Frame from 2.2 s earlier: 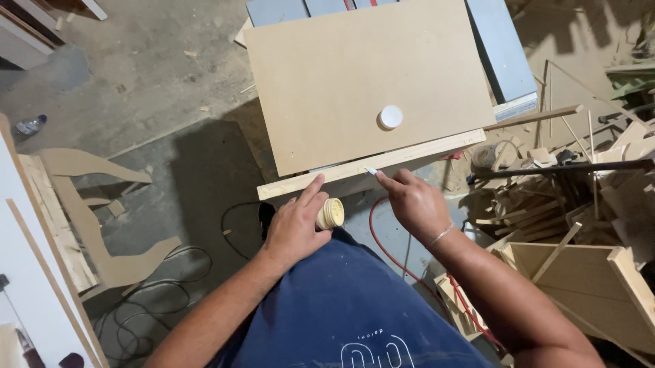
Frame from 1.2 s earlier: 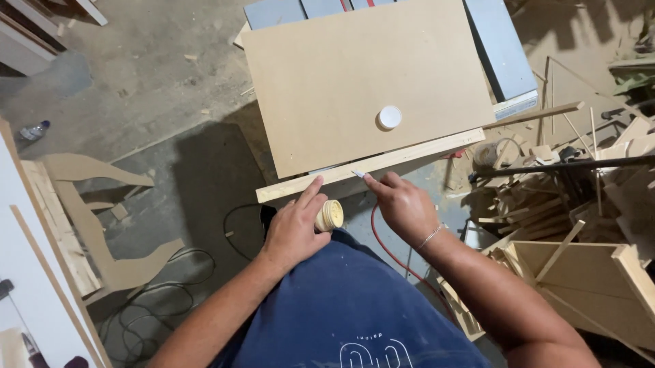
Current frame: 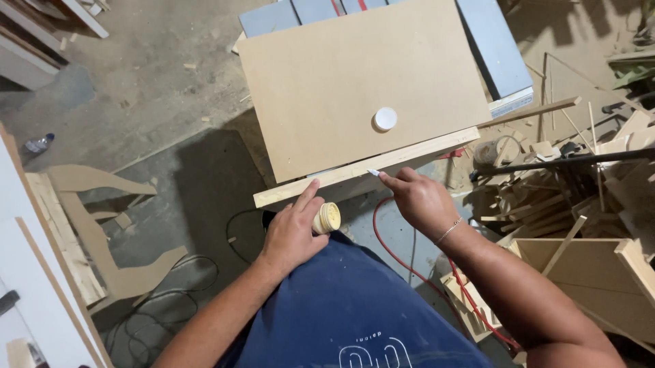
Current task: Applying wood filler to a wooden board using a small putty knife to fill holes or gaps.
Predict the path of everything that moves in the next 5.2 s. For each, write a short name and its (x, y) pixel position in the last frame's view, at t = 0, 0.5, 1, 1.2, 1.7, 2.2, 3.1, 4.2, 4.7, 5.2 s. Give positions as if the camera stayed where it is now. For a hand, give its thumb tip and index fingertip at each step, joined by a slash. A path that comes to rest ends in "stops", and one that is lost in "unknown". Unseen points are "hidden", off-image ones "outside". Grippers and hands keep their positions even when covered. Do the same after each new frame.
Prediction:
small putty knife: (382, 176) (377, 177) (377, 175) (378, 176) (376, 176) (382, 187) (405, 160) (354, 215) (354, 220) (351, 221)
right hand: (396, 189)/(382, 178) (392, 190)/(376, 178) (394, 187)/(376, 175) (391, 192)/(376, 178) (392, 192)/(375, 177) (390, 197)/(382, 181) (403, 163)/(406, 164) (358, 217)/(354, 212) (360, 221)/(367, 224) (355, 221)/(351, 219)

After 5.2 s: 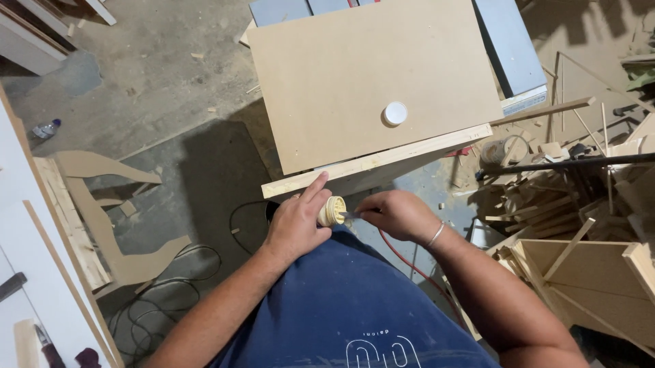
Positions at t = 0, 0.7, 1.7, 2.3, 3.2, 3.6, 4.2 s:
small putty knife: (358, 215) (388, 166) (384, 169) (385, 175) (364, 206) (355, 212) (357, 195)
left hand: (323, 230)/(330, 196) (324, 229)/(329, 195) (321, 228)/(328, 195) (324, 228)/(328, 195) (323, 217)/(334, 183) (327, 226)/(332, 189) (325, 228)/(323, 192)
right hand: (362, 214)/(358, 213) (400, 180)/(389, 166) (393, 184)/(382, 170) (394, 190)/(384, 177) (378, 213)/(369, 207) (367, 214)/(355, 205) (370, 208)/(355, 193)

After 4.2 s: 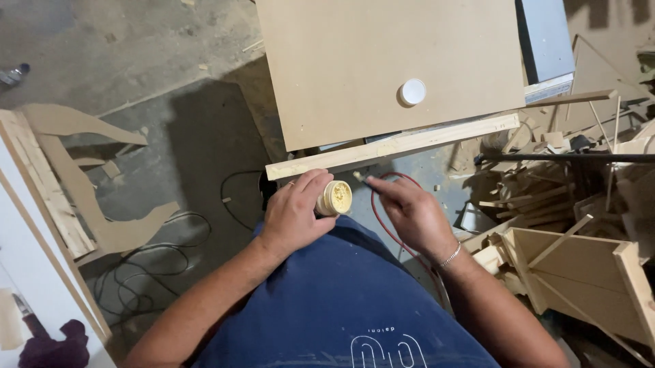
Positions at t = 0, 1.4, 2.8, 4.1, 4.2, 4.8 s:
small jar of yellow wood filler: (335, 198) (337, 203) (336, 203) (339, 208) (339, 213) (361, 217)
small putty knife: (369, 183) (376, 160) (364, 162) (370, 214) (366, 215) (386, 223)
left hand: (332, 215)/(333, 177) (324, 220)/(333, 183) (326, 220)/(334, 183) (328, 224)/(343, 188) (329, 228)/(345, 194) (352, 233)/(364, 198)
right hand: (382, 198)/(367, 180) (393, 176)/(378, 160) (379, 180)/(366, 164) (385, 229)/(374, 216) (380, 231)/(369, 217) (400, 233)/(387, 219)

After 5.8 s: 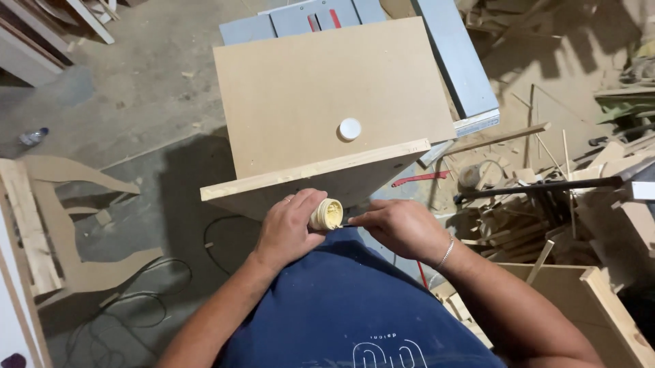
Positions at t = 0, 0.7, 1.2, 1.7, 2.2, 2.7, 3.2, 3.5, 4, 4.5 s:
small jar of yellow wood filler: (326, 215) (310, 212) (291, 211) (291, 210) (290, 210) (290, 211) (291, 210) (304, 206) (302, 199) (298, 203)
small putty knife: (351, 225) (370, 179) (365, 165) (367, 169) (364, 169) (364, 168) (370, 166) (343, 197) (370, 168) (357, 171)
left hand: (320, 231)/(327, 197) (311, 228)/(305, 193) (296, 221)/(284, 193) (296, 221)/(283, 191) (296, 222)/(283, 191) (295, 223)/(282, 192) (296, 226)/(283, 192) (310, 223)/(298, 187) (309, 213)/(295, 181) (306, 217)/(291, 185)
right hand: (370, 227)/(356, 224) (376, 191)/(366, 176) (379, 176)/(365, 167) (382, 181)/(367, 171) (378, 180)/(364, 171) (379, 181)/(364, 170) (380, 179)/(367, 164) (357, 210)/(341, 194) (382, 184)/(370, 169) (370, 187)/(356, 172)

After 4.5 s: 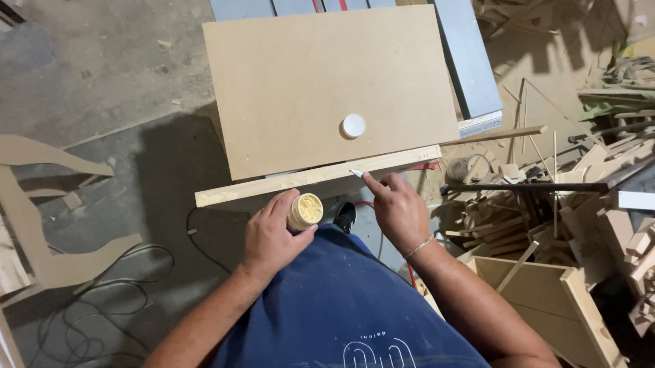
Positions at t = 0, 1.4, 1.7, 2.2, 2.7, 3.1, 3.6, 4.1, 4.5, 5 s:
small jar of yellow wood filler: (305, 212) (307, 211) (318, 214) (342, 218) (374, 217) (405, 199) (421, 195) (416, 195) stops
small putty knife: (365, 177) (385, 181) (372, 208) (371, 225) (394, 234) (440, 207) (452, 156) (454, 149) stops
left hand: (312, 226)/(298, 193) (313, 227)/(300, 192) (322, 227)/(314, 194) (332, 228)/(345, 196) (359, 227)/(382, 196) (399, 214)/(408, 180) (417, 208)/(420, 177) (412, 209)/(414, 177) stops
right hand: (378, 194)/(365, 179) (399, 194)/(385, 184) (383, 220)/(369, 202) (391, 230)/(377, 226) (409, 239)/(396, 232) (447, 214)/(433, 203) (463, 164)/(449, 154) (470, 156)/(458, 153) (466, 155)/(454, 154) (466, 155)/(451, 151)

